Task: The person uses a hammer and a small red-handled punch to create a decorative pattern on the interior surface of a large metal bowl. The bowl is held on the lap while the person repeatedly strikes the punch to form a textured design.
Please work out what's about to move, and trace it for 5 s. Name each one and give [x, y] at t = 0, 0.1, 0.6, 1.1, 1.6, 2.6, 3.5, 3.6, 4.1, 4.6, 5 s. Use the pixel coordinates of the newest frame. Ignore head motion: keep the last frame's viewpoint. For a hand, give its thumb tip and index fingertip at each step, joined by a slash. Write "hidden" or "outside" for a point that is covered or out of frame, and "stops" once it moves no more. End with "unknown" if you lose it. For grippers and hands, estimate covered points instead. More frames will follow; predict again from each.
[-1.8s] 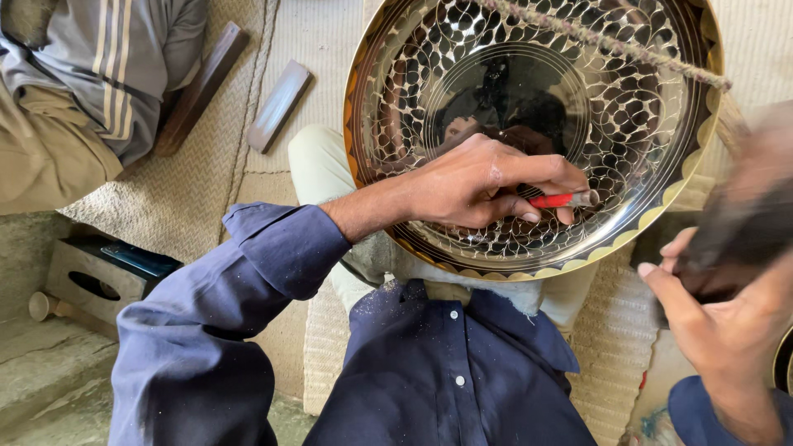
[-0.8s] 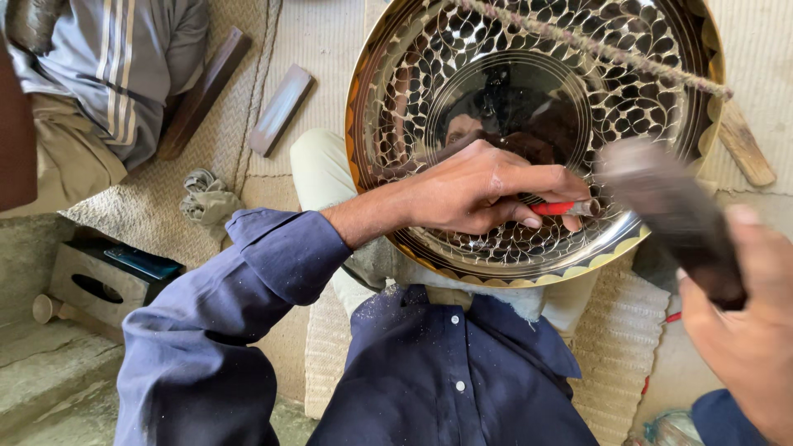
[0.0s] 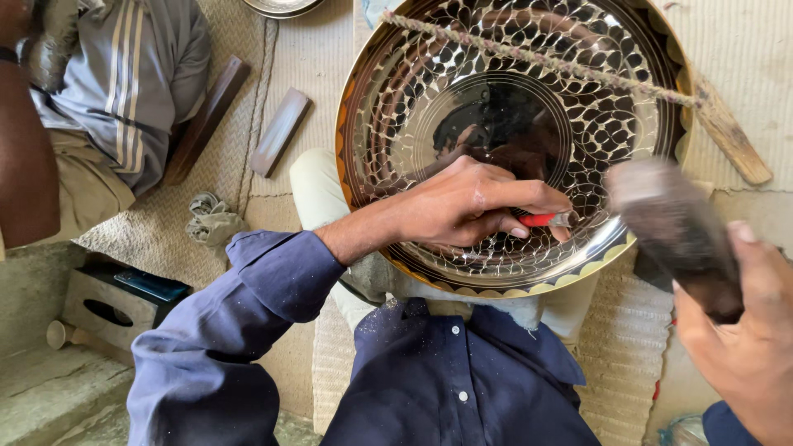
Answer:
dark wooden mallet stick: [679, 235] [640, 235] [697, 224] [746, 298] [631, 215] [675, 204] [684, 186] [665, 191] [740, 178] [638, 226] [637, 226]
red-handled metal punch: [545, 219] [536, 218] [546, 217] [545, 216] [546, 212] [545, 199] [548, 207] [548, 208] [547, 207] [540, 211] [541, 207]
left hand: [522, 228]/[564, 208] [523, 228]/[562, 202] [524, 238]/[568, 198] [525, 237]/[566, 200] [524, 233]/[566, 196] [534, 225]/[566, 181] [528, 229]/[564, 197] [529, 229]/[565, 191] stops
right hand: [688, 283]/[730, 228] [691, 285]/[728, 235] [608, 276]/[694, 262] [678, 291]/[701, 281] [665, 267]/[692, 236] [685, 269]/[716, 231] [680, 251]/[716, 217] [682, 255]/[727, 217] [680, 254]/[690, 232] [700, 267]/[711, 229] [686, 272]/[719, 199]

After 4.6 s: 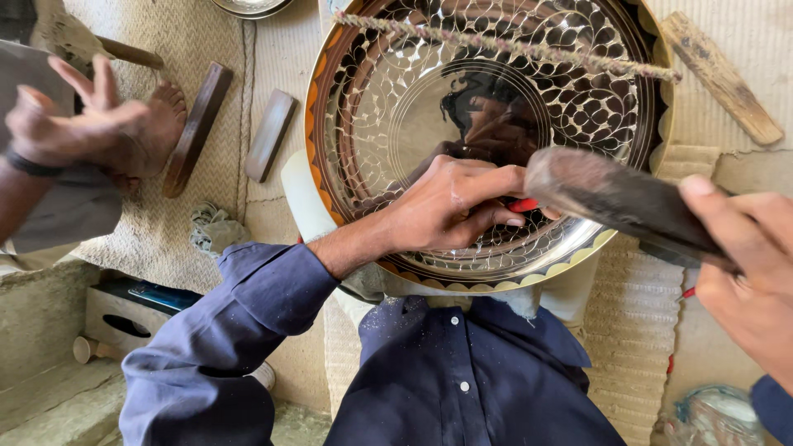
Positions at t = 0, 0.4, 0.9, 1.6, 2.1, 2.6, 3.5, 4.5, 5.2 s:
dark wooden mallet stick: [634, 207] [632, 208] [639, 177] [726, 129] [609, 157] [625, 178] [677, 172] [767, 197] [585, 183]
red-handled metal punch: [524, 204] [524, 202] [520, 185] [524, 181] [517, 185] [520, 188] [524, 192] [519, 192] [510, 200]
left hand: [509, 218]/[543, 181] [510, 211]/[543, 179] [513, 203]/[534, 161] [515, 204]/[531, 162] [514, 209]/[529, 166] [514, 209]/[530, 167] [514, 215]/[538, 173] [506, 213]/[532, 169] [504, 211]/[532, 178]
right hand: [702, 244]/[709, 205] [688, 250]/[713, 174] [733, 222]/[750, 180] [686, 221]/[719, 119] [682, 226]/[699, 145] [688, 226]/[708, 169] [696, 241]/[724, 169] [684, 233]/[700, 213] [683, 228]/[681, 190]

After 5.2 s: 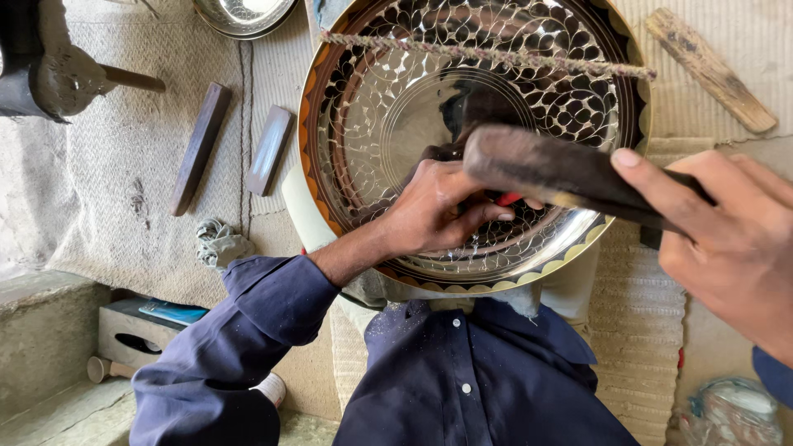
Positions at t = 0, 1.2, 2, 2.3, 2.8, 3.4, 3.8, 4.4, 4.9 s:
dark wooden mallet stick: [582, 177] [714, 169] [561, 298] [565, 300] [635, 261] [677, 281] [691, 245] [780, 176] [609, 194]
red-handled metal punch: [508, 198] [472, 185] hidden hidden hidden [410, 233] [484, 222] [487, 223] [491, 224]
large patterned metal bowl: [473, 131] [473, 131] [484, 134] [498, 142] [435, 145] [462, 133] stops
left hand: [503, 209]/[528, 176] [480, 223]/[487, 182] [232, 347]/[207, 317] [196, 350]/[168, 323] [194, 356]/[162, 335] [425, 258]/[413, 211] [487, 247]/[486, 193] [487, 247]/[494, 196] [490, 247]/[496, 196]
right hand: [683, 216]/[678, 178] [646, 243]/[724, 177] [589, 232]/[608, 208] [596, 235]/[610, 212] [578, 283]/[632, 249] [574, 282]/[622, 254] [602, 302]/[643, 275] [648, 278]/[741, 173] [665, 266]/[651, 168]

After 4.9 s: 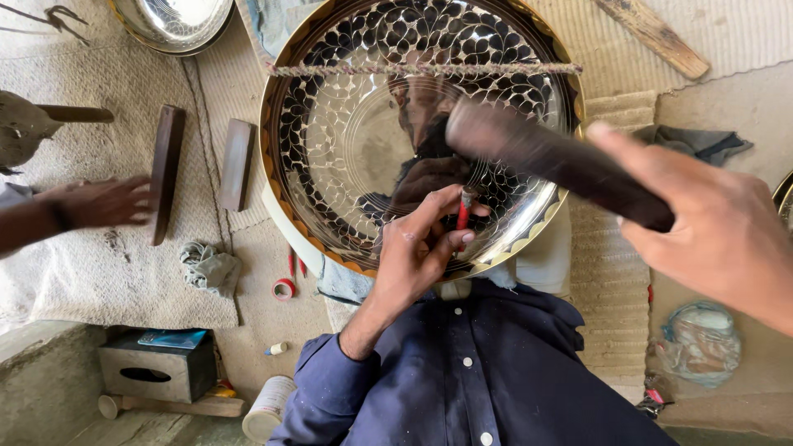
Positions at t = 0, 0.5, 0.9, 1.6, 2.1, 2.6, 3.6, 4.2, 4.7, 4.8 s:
dark wooden mallet stick: [564, 164] [558, 170] [580, 165] [569, 191] [578, 173] [601, 149] [601, 155] [593, 170] [577, 189] [626, 151]
red-handled metal punch: [465, 212] [466, 213] [476, 207] [482, 212] [484, 212] [487, 212] [485, 215] [486, 205] [491, 216] [495, 213]
left hand: [467, 233]/[464, 185] [468, 235]/[467, 189] [481, 233]/[472, 185] [484, 232]/[478, 188] [484, 234]/[482, 188] [484, 234]/[484, 190] [481, 235]/[484, 190] [486, 233]/[486, 186] [492, 239]/[499, 191] [493, 239]/[497, 189]
right hand: [624, 219]/[594, 135] [630, 224]/[584, 153] [629, 222]/[613, 145] [629, 229]/[609, 161] [633, 231]/[611, 146] [630, 228]/[620, 140] [628, 225]/[605, 146] [634, 219]/[637, 149] [639, 228]/[640, 186] [634, 236]/[621, 162]

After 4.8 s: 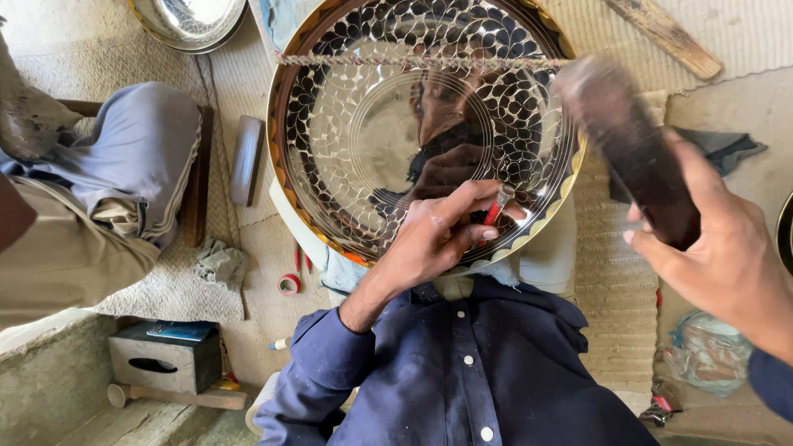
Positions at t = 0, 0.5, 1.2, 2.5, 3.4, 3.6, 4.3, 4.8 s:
dark wooden mallet stick: [632, 149] [646, 140] [602, 153] [562, 184] [585, 167] [580, 174] [623, 149] [622, 177]
red-handled metal punch: [497, 208] [495, 205] [493, 202] [487, 209] [485, 203] [486, 203] [488, 204] [413, 170]
left hand: [493, 234]/[499, 184] [491, 228]/[494, 183] [491, 227]/[490, 179] [485, 222]/[490, 178] [485, 222]/[489, 178] [486, 222]/[490, 182] [482, 221]/[490, 180] [436, 189]/[424, 156]
right hand: [638, 236]/[626, 159] [656, 205]/[682, 129] [635, 221]/[626, 135] [629, 221]/[614, 142] [630, 217]/[636, 134] [631, 220]/[635, 134] [633, 224]/[626, 142] [601, 233]/[643, 173]

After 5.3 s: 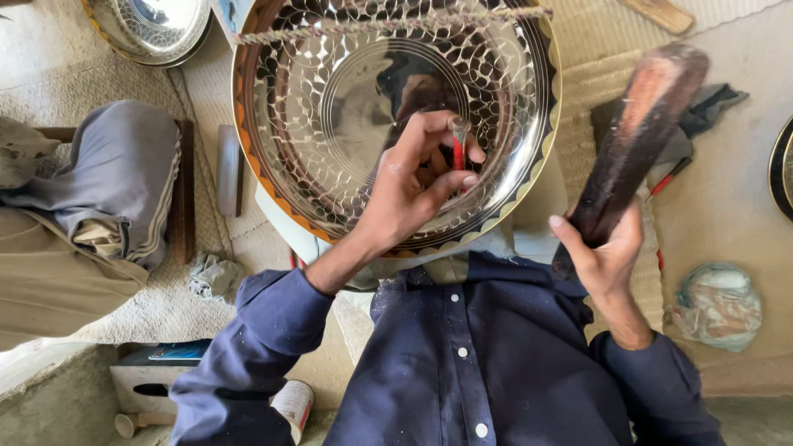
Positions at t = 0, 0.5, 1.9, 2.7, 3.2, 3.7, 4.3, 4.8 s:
dark wooden mallet stick: [629, 155] [668, 140] [552, 147] [542, 138] [580, 106] [576, 109] [635, 99] [575, 120]
red-handled metal punch: [458, 149] [472, 167] [473, 172] [474, 170] stops
left hand: [467, 176]/[455, 124] [474, 191]/[471, 144] stops
right hand: [557, 218]/[595, 195] [596, 219]/[656, 177] [625, 185]/[601, 105] [626, 175]/[592, 100] [616, 171]/[598, 95] [619, 171]/[606, 93] [626, 177]/[620, 87] [622, 173]/[621, 94]

